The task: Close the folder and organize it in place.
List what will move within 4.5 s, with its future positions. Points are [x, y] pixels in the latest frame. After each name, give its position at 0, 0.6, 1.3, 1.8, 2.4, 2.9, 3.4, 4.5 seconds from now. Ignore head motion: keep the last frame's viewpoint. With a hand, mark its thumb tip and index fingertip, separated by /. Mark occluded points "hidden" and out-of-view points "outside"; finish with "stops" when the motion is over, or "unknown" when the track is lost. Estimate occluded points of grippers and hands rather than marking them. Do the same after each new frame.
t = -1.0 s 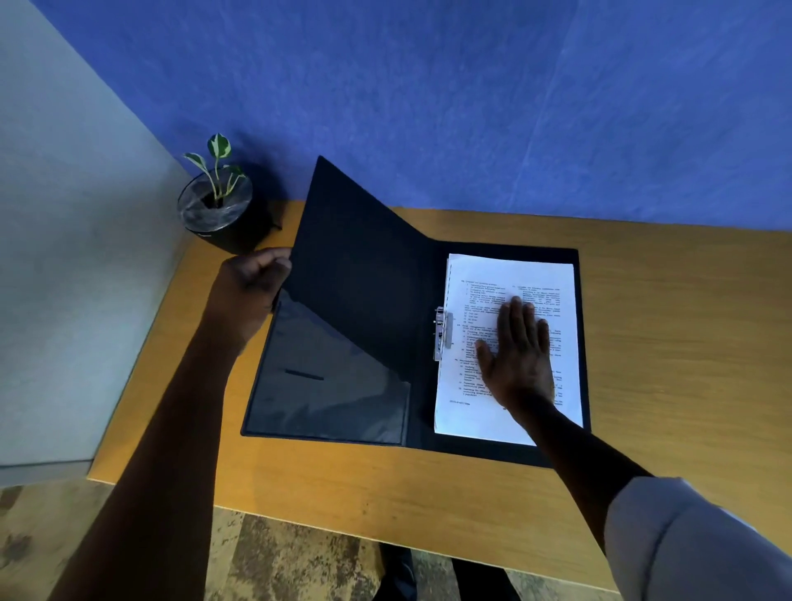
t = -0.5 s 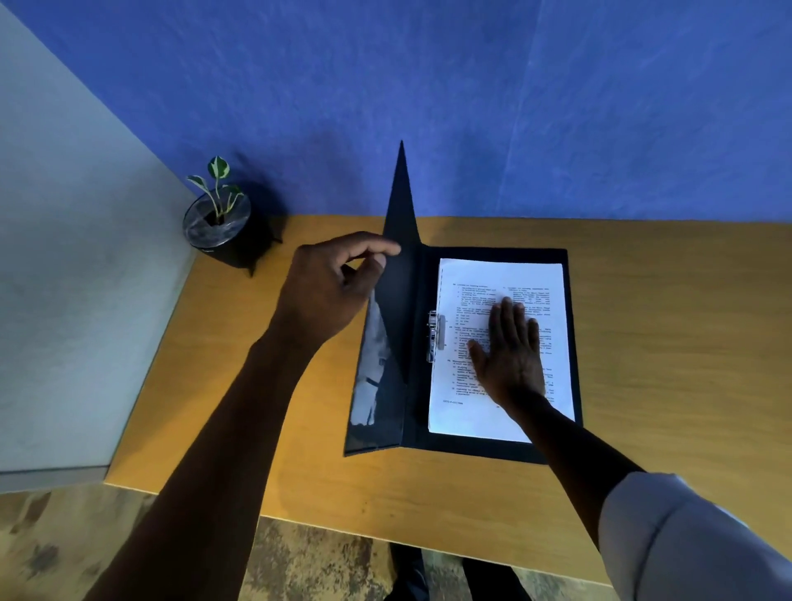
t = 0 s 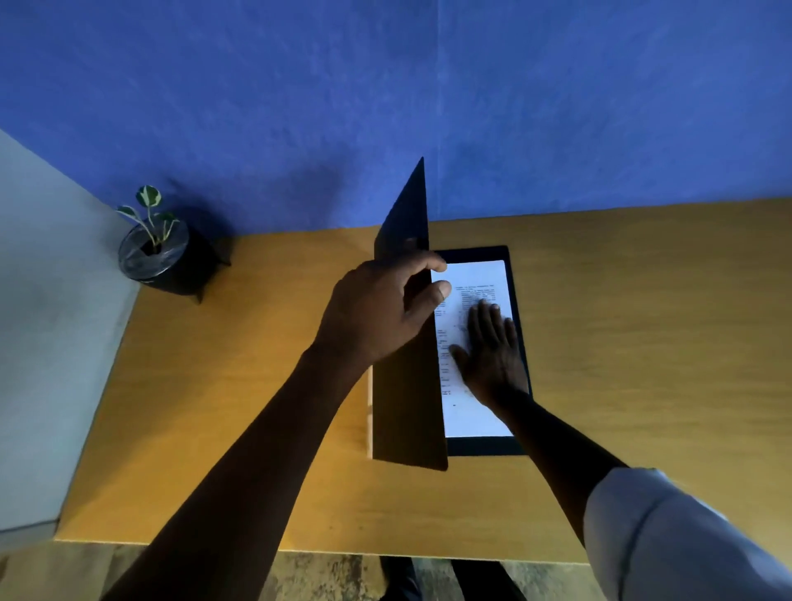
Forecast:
black folder with white spine: [436, 347] [465, 341] [462, 343] [455, 347] [454, 351] [454, 351] [455, 353] [439, 353]
left hand: [448, 282]/[443, 261] [539, 335]/[532, 288] [532, 366]/[537, 317] [519, 369]/[532, 327] [500, 372]/[509, 323] [436, 372]/[423, 315] [413, 371]/[376, 335] [380, 371]/[362, 337]
right hand: [454, 343]/[478, 306] [529, 341]/[545, 308] [539, 338]/[557, 308] [540, 341]/[559, 309] [543, 342]/[559, 308] [514, 361]/[543, 329] [495, 384]/[528, 340] [499, 368]/[525, 345]

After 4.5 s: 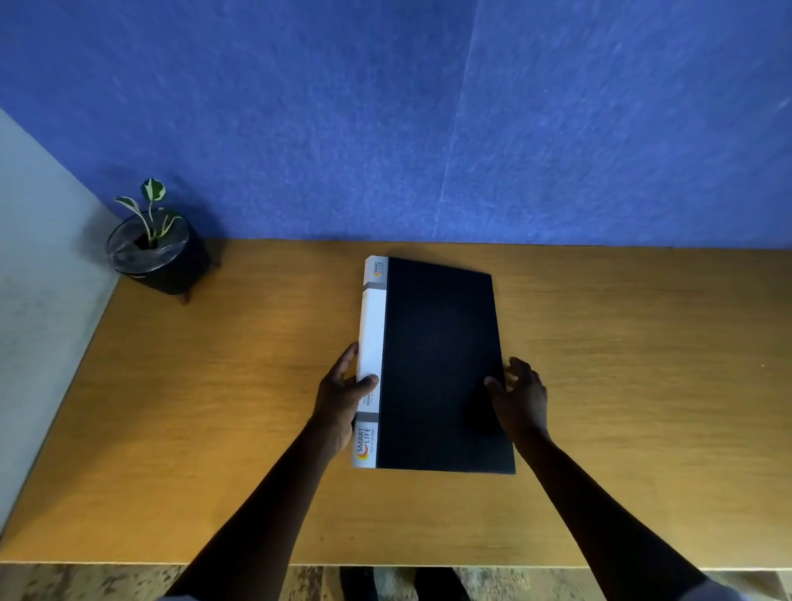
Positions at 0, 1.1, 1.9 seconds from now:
black folder with white spine: [433, 366] [351, 327] [345, 323]
left hand: [379, 380]/[359, 346] [295, 337]/[277, 311] [337, 348]/[327, 307]
right hand: [488, 381]/[509, 362] [399, 335]/[421, 311] [362, 352]/[382, 313]

